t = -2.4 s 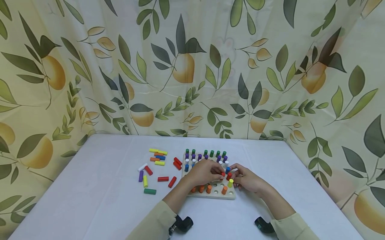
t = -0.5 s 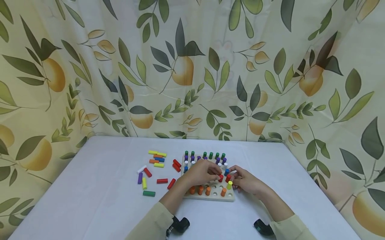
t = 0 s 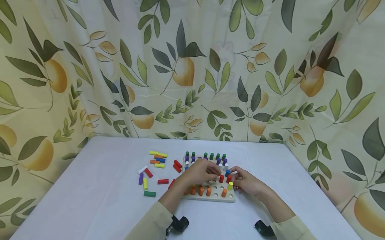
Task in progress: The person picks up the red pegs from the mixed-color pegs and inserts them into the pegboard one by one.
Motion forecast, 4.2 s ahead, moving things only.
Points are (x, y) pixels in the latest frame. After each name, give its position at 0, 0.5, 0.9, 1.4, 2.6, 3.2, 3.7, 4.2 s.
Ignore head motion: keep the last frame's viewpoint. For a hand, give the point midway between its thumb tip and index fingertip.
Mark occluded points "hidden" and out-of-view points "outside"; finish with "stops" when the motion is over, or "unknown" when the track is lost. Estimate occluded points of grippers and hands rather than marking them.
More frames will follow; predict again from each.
left hand: (226, 176) (226, 176) (224, 173) (217, 170) (197, 163) (188, 163) (185, 164) (186, 166)

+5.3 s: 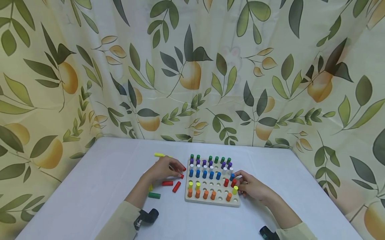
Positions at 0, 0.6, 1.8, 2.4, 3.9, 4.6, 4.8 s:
red peg: (180, 175) (180, 175) (180, 174) (179, 165) (179, 162) stops
left hand: (190, 173) (189, 174) (189, 175) (188, 168) (187, 162) stops

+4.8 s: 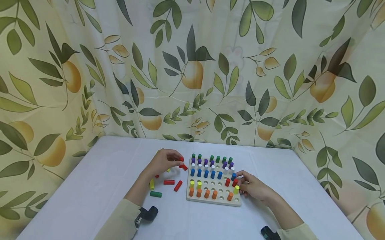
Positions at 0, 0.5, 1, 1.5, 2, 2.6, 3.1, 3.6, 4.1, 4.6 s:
red peg: (181, 161) (184, 161) (187, 163) (189, 161) (193, 163) (195, 162) (197, 165) (202, 166) (206, 167) (211, 167)
left hand: (190, 161) (193, 161) (196, 164) (198, 162) (202, 163) (203, 163) (206, 165) (211, 166) (215, 167) (219, 168)

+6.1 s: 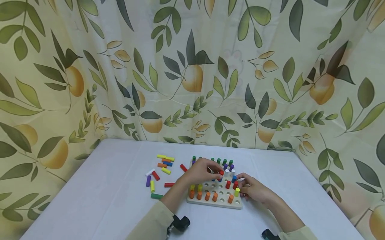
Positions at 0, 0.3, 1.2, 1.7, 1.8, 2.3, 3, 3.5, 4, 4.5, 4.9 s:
red peg: (221, 175) (223, 175) (223, 178) (223, 180) (222, 180) (222, 183) stops
left hand: (229, 173) (231, 175) (231, 177) (231, 178) (230, 179) (230, 181) stops

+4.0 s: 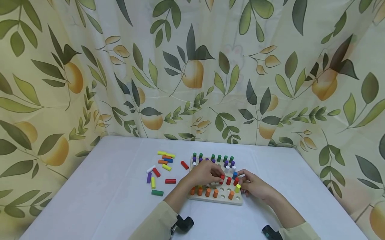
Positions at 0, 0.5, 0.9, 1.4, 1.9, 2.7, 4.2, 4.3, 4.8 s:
left hand: (230, 179) (231, 179) (230, 179) (230, 180) (230, 180) (230, 179) (226, 177) (225, 177) (219, 173)

